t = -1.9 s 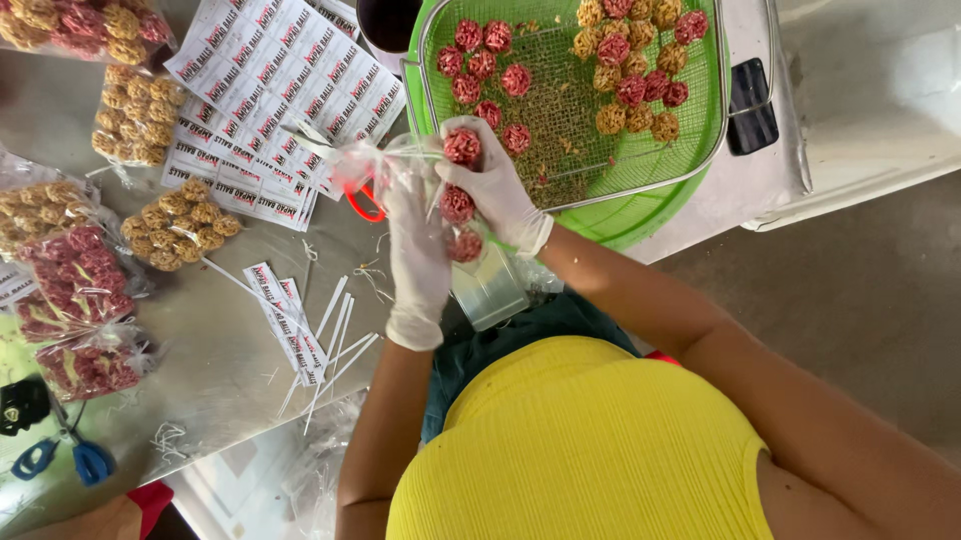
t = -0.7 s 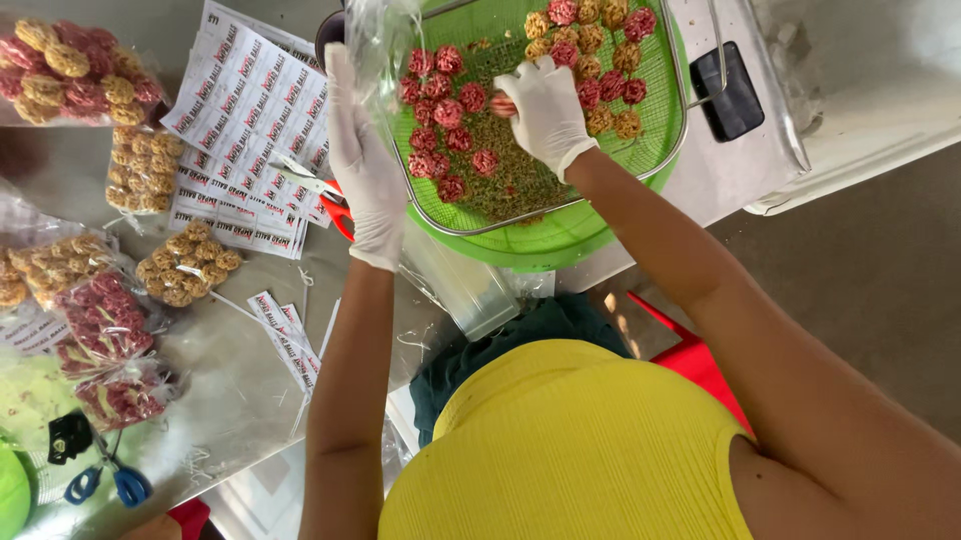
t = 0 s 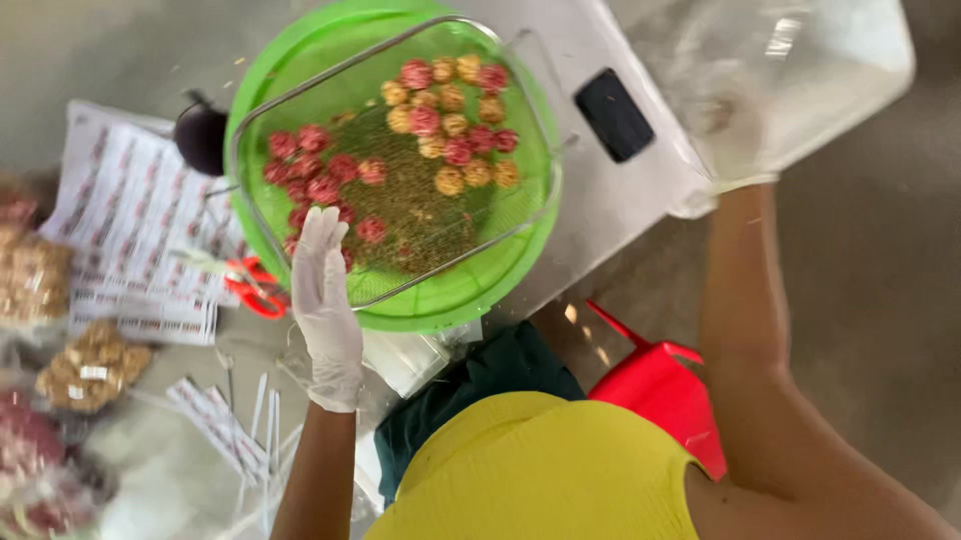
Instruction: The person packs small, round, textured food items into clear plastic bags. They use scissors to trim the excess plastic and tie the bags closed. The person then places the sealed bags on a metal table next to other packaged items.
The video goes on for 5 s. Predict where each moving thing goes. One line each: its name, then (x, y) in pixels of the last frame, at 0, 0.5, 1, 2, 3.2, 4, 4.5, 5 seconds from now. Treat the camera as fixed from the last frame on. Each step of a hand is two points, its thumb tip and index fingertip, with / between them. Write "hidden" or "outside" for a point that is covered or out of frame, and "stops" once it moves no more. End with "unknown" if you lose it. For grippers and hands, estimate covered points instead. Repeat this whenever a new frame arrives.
red-handled scissors: (237, 276) (237, 276) (218, 275) (175, 354) (112, 300) (193, 296) stops
clear bag of golden balls: (93, 369) (93, 369) (97, 363) (149, 344) (156, 359) (165, 386) (145, 383) (184, 400)
left hand: (337, 253)/(317, 213) (231, 360)/(205, 353) (123, 365)/(37, 342) (138, 333)/(152, 344) (150, 353)/(156, 348) (189, 377)/(187, 369) (163, 371)/(136, 377) (182, 374)/(175, 367)
right hand: (717, 77)/(714, 62) (647, 114)/(641, 109) (226, 302)/(204, 271) (170, 353)/(181, 366) (122, 323)/(116, 285) (138, 365)/(82, 330) (139, 376)/(133, 347) (149, 391)/(139, 380)

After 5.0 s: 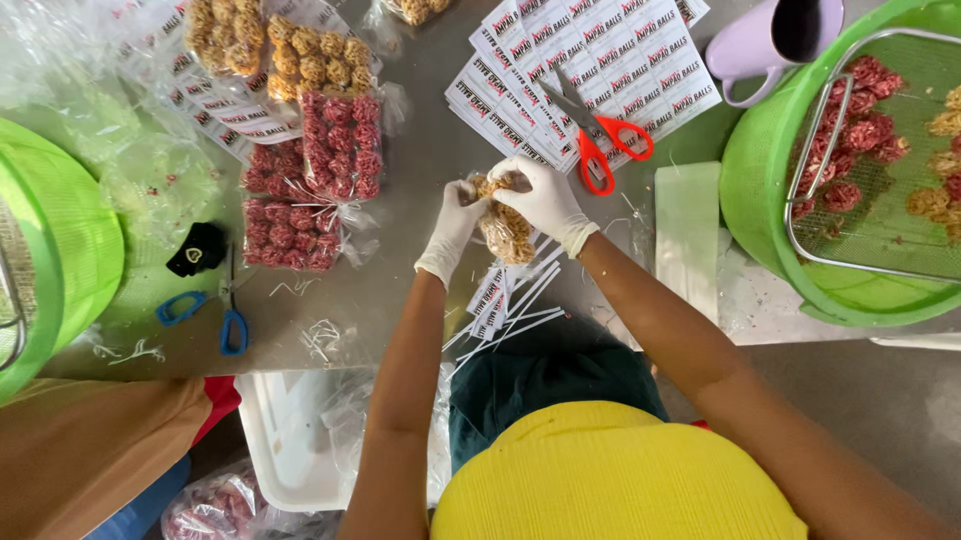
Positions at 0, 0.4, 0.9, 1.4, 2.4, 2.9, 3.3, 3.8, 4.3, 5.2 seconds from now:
clear bag of golden balls: (500, 219) (511, 220) (496, 168) (480, 195) (471, 172) (476, 192) (476, 200) (488, 206) (491, 212) (486, 227)
left hand: (493, 192)/(475, 179) (505, 185)/(478, 159) (507, 163)/(482, 130) (480, 170)/(410, 147) (470, 155)/(462, 141) (482, 149)/(476, 141) (471, 172)/(479, 156) (485, 153)/(478, 155) (489, 165)/(487, 149) (470, 175)/(465, 172)
right hand: (493, 190)/(491, 174) (482, 193)/(470, 171) (526, 194)/(507, 171) (491, 193)/(487, 179) (478, 186)/(475, 178) (490, 210)/(495, 206) (475, 219)/(480, 217) (499, 217)/(508, 214) (479, 193)/(496, 168) (477, 233)/(491, 211)

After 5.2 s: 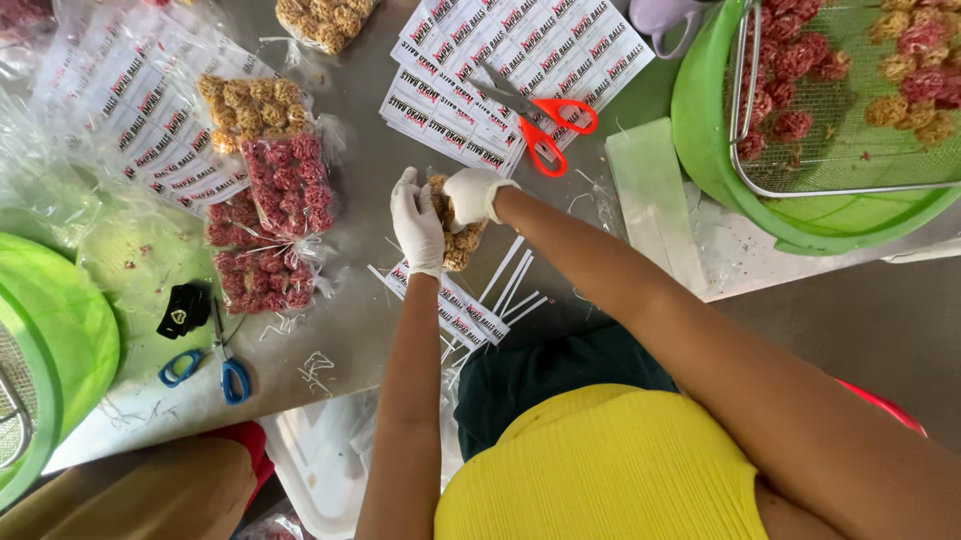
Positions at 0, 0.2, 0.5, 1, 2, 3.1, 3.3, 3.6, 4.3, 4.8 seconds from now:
bunch of pink balls: (781, 72) (781, 72) (781, 72) (803, 27) (745, 80) (747, 71) (748, 72) (742, 72) (738, 63) (743, 50)
golden textured ball: hidden (457, 202) (650, 174) (833, 136) (812, 158) stops
golden textured ball: hidden (476, 196) (672, 192) (856, 128) (842, 162) stops
left hand: (423, 177)/(418, 175) (411, 179)/(407, 184) (443, 165)/(421, 154) (790, 92)/(825, 61) (707, 26)/(709, 37) (715, 78)/(721, 78) (720, 81)/(744, 70) (705, 100)/(694, 103) (692, 118)/(683, 102) (705, 86)/(712, 64)
right hand: (445, 233)/(455, 208) (453, 211)/(445, 194) (671, 171)/(647, 144) (836, 143)/(809, 127) (770, 33)/(776, 11) (770, 106)/(786, 56) (769, 108)/(767, 60) (751, 103)/(768, 64) (719, 146)/(742, 120) (712, 126)/(725, 93)

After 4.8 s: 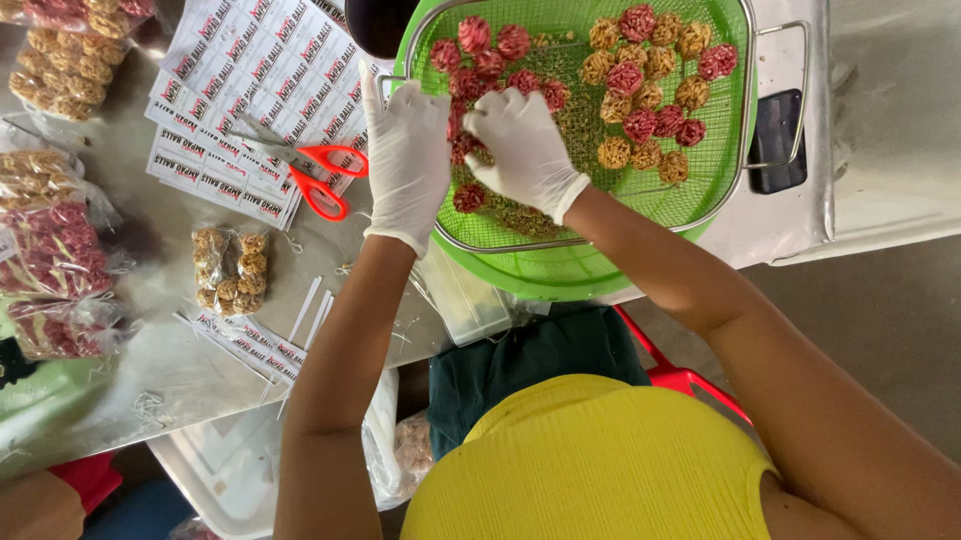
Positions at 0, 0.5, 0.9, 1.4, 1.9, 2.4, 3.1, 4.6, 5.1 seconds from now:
bunch of pink balls: (478, 85) (479, 98) (479, 98) (488, 79) (490, 83) (481, 86) (488, 73) (487, 106) (480, 116)
left hand: (433, 130)/(436, 105) (456, 194)/(459, 168) (479, 210)/(453, 187) (487, 139)/(473, 94) (466, 135)/(451, 81) (543, 218)/(536, 170) (469, 101)/(479, 71) (449, 88)/(442, 61) (443, 123)/(435, 122)
right hand: (467, 163)/(474, 128) (543, 185)/(544, 154) (508, 191)/(509, 146) (509, 121)/(509, 68) (516, 110)/(515, 52) (557, 206)/(557, 169) (506, 92)/(497, 40) (503, 87)/(511, 49) (497, 121)/(512, 100)

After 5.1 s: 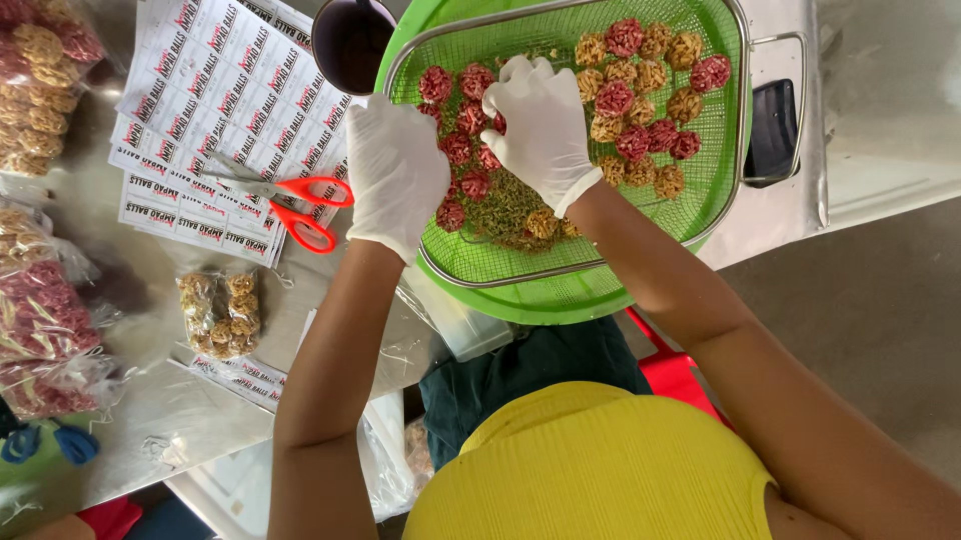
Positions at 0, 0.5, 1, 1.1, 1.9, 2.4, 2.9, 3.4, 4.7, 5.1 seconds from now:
golden textured ball: (541, 224) (541, 224) (541, 224) (541, 224) (541, 224) (541, 224) hidden hidden (530, 192) (503, 177)
golden textured ball: (572, 225) (572, 225) (572, 225) (572, 225) (572, 225) hidden hidden hidden (542, 181) (527, 195)
left hand: (425, 147)/(418, 146) (435, 147)/(426, 128) (434, 124)/(431, 84) (428, 127)/(428, 91) (440, 144)/(452, 118) (421, 146)/(437, 133) (421, 177)/(417, 175) (458, 217)/(456, 221) (532, 221)/(504, 160) (402, 307)/(372, 267)
right hand: (482, 138)/(496, 116) (481, 116)/(494, 99) (460, 104)/(466, 74) (454, 111)/(459, 82) (494, 126)/(500, 89) (482, 143)/(494, 142) (475, 173)/(477, 168) (486, 204)/(487, 198) (532, 209)/(539, 173) (523, 182)/(527, 135)

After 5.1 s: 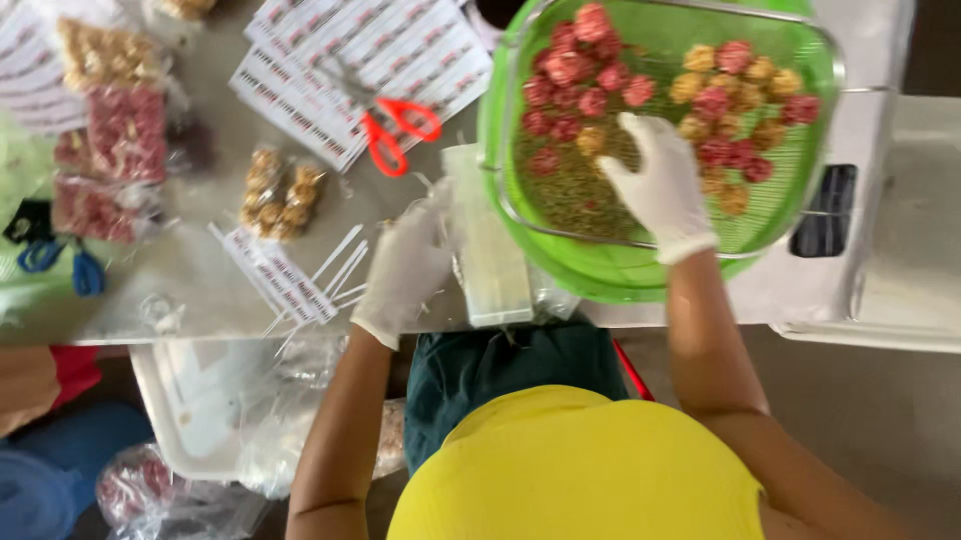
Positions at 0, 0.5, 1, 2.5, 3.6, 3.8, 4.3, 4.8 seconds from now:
bunch of pink balls: (575, 87) (575, 87) (575, 87) (575, 87) (575, 87) (575, 87) (584, 66) (604, 87)
golden textured ball: (595, 178) (575, 179) (575, 179) (575, 179) (575, 179) (575, 179) hidden hidden
handful of golden balls: hidden hidden hidden (356, 178) (554, 133) (554, 133) hidden hidden
left hand: (452, 234)/(438, 189) (280, 157)/(240, 133) (267, 149)/(281, 164) (253, 171)/(255, 172) (259, 182)/(253, 168) (280, 164)/(276, 147) (593, 118)/(572, 65) (605, 109)/(585, 41)
right hand: (600, 160)/(618, 118) (297, 191)/(288, 183) (290, 194)/(280, 148) (332, 172)/(334, 153) (650, 125)/(660, 116) (674, 119)/(687, 108) (685, 114)/(750, 80) (663, 99)/(707, 56)

